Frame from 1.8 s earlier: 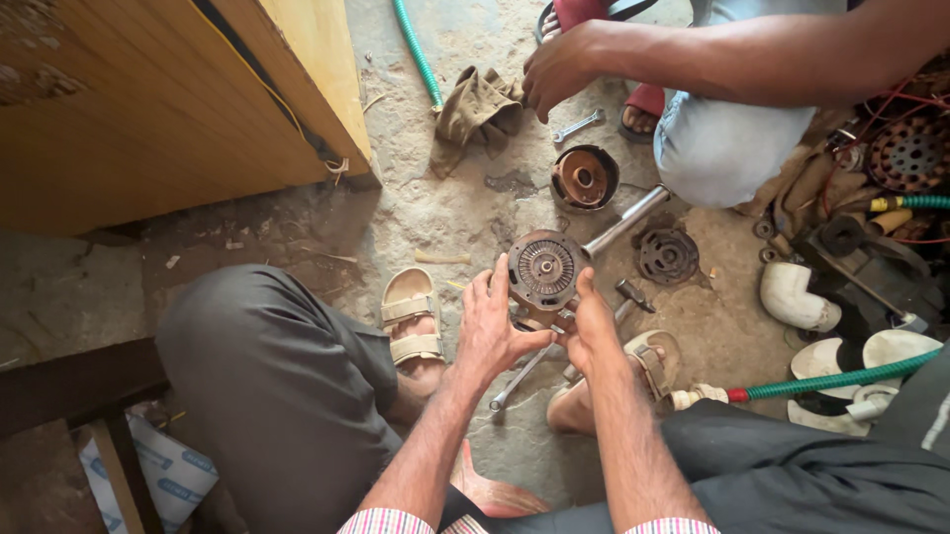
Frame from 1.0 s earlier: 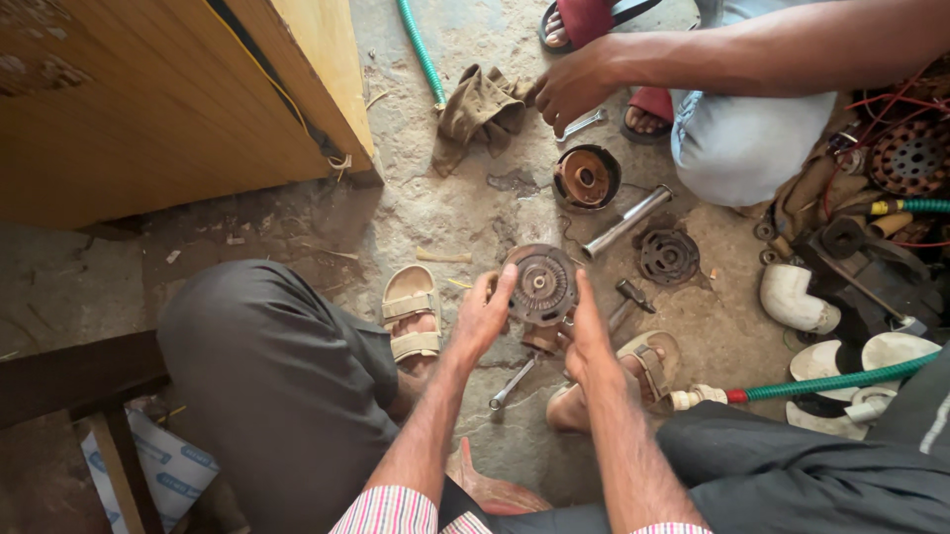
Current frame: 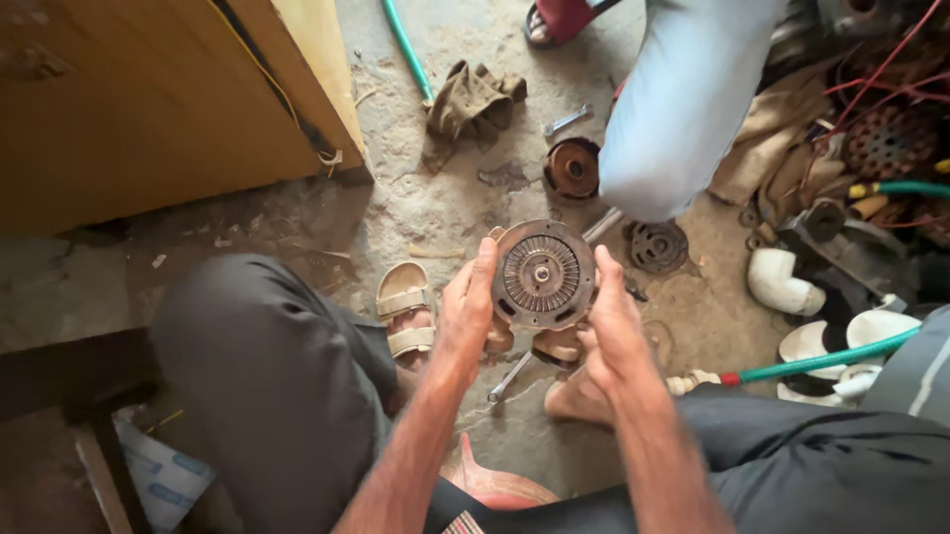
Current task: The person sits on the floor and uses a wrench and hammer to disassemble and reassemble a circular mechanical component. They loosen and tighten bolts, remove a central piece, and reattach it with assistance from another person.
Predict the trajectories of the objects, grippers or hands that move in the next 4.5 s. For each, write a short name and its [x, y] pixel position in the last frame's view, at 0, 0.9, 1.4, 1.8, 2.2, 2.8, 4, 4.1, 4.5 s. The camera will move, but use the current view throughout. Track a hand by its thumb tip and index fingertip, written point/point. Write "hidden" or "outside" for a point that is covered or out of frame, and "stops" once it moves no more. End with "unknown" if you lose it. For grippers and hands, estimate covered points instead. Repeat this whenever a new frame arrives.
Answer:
round metal pump housing with impeller: [542, 276] [632, 219] [667, 233] [657, 231] [636, 222] [610, 206] [600, 207] stops
left hand: [481, 249]/[509, 255] [607, 171]/[611, 164] [640, 219]/[598, 173] [631, 222]/[577, 165] [610, 210]/[572, 149] [583, 174]/[585, 152] [551, 177]/[554, 180] stops
right hand: [605, 254]/[574, 259] [693, 214]/[657, 197] [743, 210]/[680, 205] [735, 196]/[669, 197] [702, 193]/[657, 194] [685, 175]/[635, 171] [685, 185]/[637, 193] [685, 186]/[637, 195] [691, 178]/[636, 178]

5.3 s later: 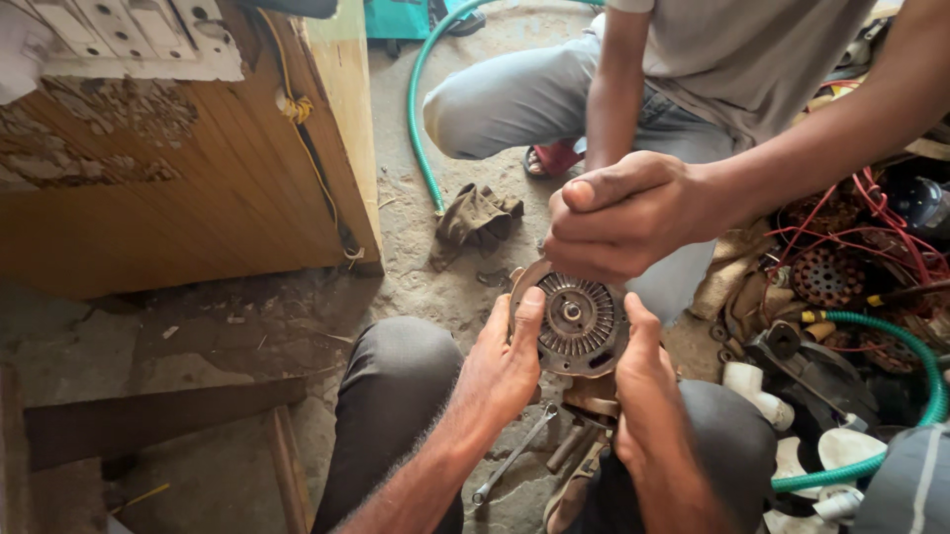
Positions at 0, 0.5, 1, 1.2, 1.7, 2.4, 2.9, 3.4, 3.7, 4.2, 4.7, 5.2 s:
left hand: [533, 294]/[526, 289] [515, 293]/[520, 286] [518, 287]/[523, 290] [524, 287]/[530, 293] [521, 290]/[528, 293] [523, 290]/[531, 301] [524, 292]/[533, 306] [525, 293]/[532, 307] [526, 293]/[534, 308] [525, 292]/[529, 307] [526, 290]/[529, 298] [522, 285]/[520, 288]
right hand: [641, 301]/[604, 305] [635, 303]/[586, 312] [637, 296]/[589, 308] [644, 300]/[603, 309] [641, 301]/[599, 310] [639, 303]/[593, 309] [641, 305]/[594, 310] [642, 306]/[599, 309] [641, 305]/[598, 307] [638, 305]/[596, 308] [620, 303]/[582, 311] [599, 294]/[583, 293]

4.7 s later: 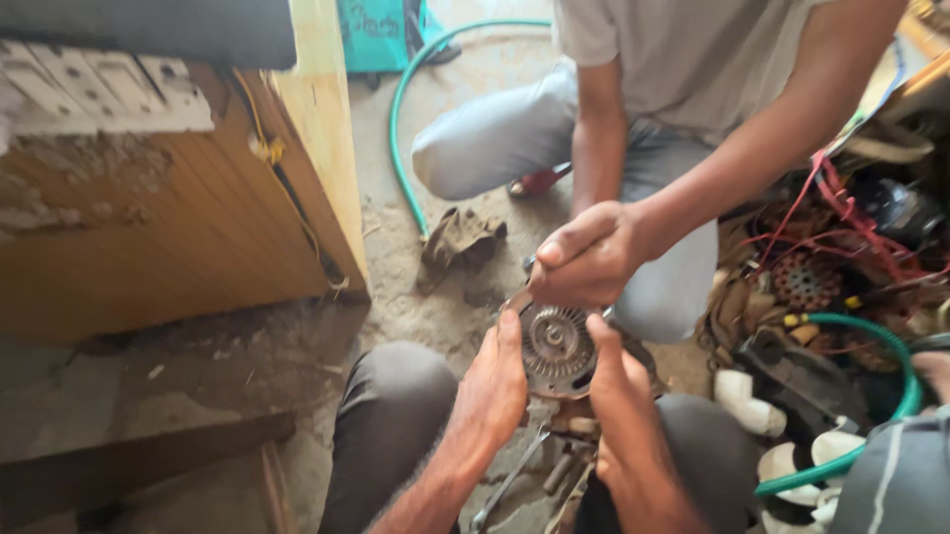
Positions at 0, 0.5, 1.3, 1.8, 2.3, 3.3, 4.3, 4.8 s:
round metal pump housing with impeller: [554, 340] [543, 328] [538, 333] [551, 338] [549, 342] [553, 339] [547, 317] [563, 310]
left hand: [505, 315]/[511, 321] [504, 308]/[504, 310] [491, 307]/[498, 317] [503, 311]/[509, 323] [500, 319]/[505, 331] [505, 316]/[512, 338] [508, 295]/[511, 305] unknown
right hand: [598, 323]/[563, 332] [581, 313]/[567, 312] [598, 333]/[561, 338] [600, 318]/[558, 332] [610, 321]/[560, 332] [614, 318]/[566, 324] [612, 291]/[586, 305] unknown

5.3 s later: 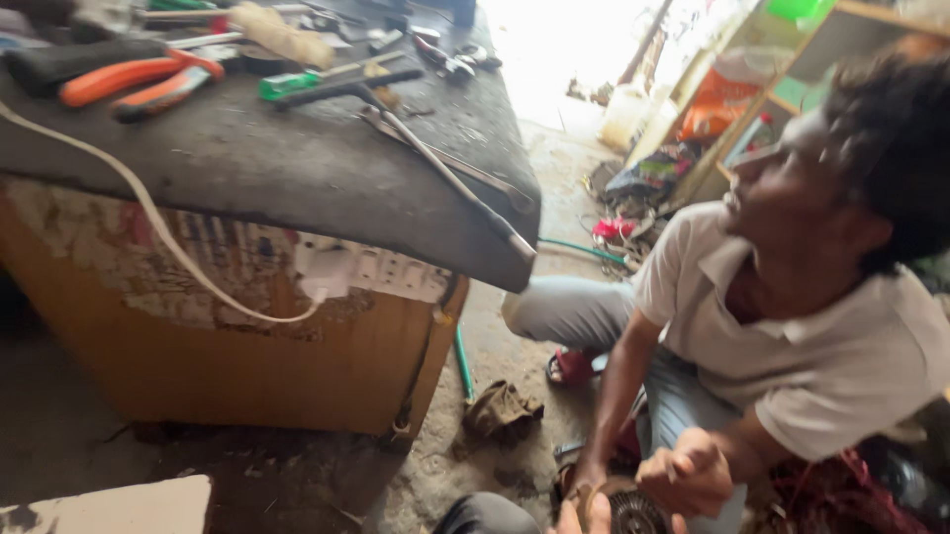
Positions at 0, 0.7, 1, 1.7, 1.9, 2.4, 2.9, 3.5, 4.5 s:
round metal pump housing with impeller: [629, 516] outside outside outside outside outside outside [607, 531] [637, 533]
left hand: [602, 486]/[578, 487] [582, 508]/[575, 520] [580, 509]/[571, 523] [584, 513]/[571, 525] [585, 511]/[571, 522] [583, 510]/[569, 522] [573, 493]/[558, 496] [576, 495]/[555, 497] [607, 497]/[564, 496]

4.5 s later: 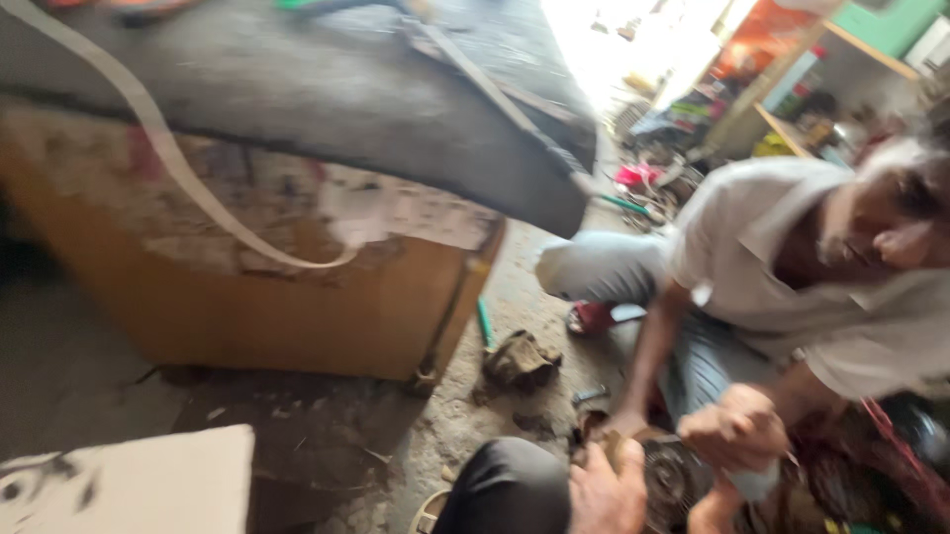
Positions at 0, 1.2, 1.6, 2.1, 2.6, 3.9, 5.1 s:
round metal pump housing with impeller: [663, 481] [645, 500] [647, 496] stops
left hand: [635, 446]/[588, 443] [622, 461]/[597, 474] [620, 459]/[591, 470] [623, 459]/[593, 465] stops
right hand: [739, 439]/[704, 436] [707, 497]/[658, 492] [696, 486]/[654, 476] [705, 487]/[662, 478] [711, 489]/[667, 482] [714, 488]/[669, 484] [701, 486]/[648, 477]

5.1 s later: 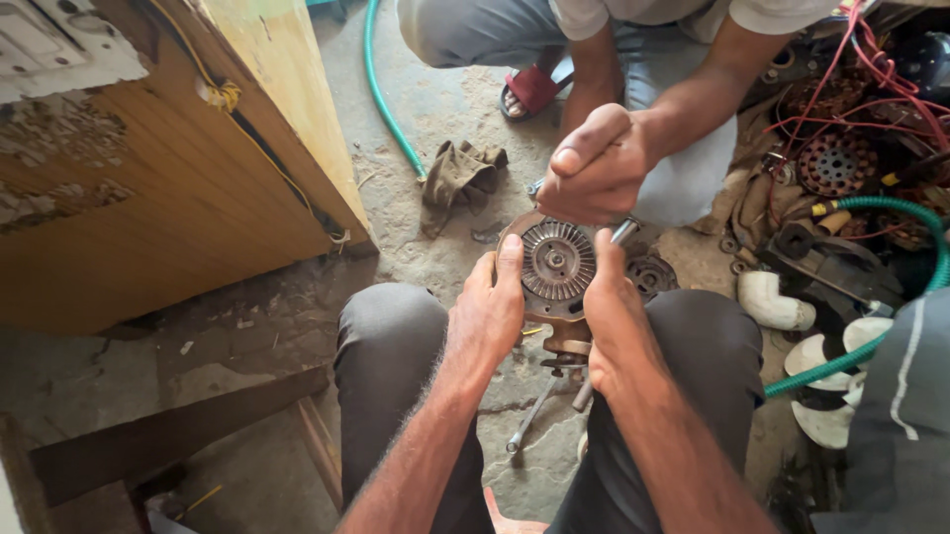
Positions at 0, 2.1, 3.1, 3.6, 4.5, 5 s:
round metal pump housing with impeller: [555, 263] [543, 231] [551, 268] [542, 266] [536, 264] [535, 268]

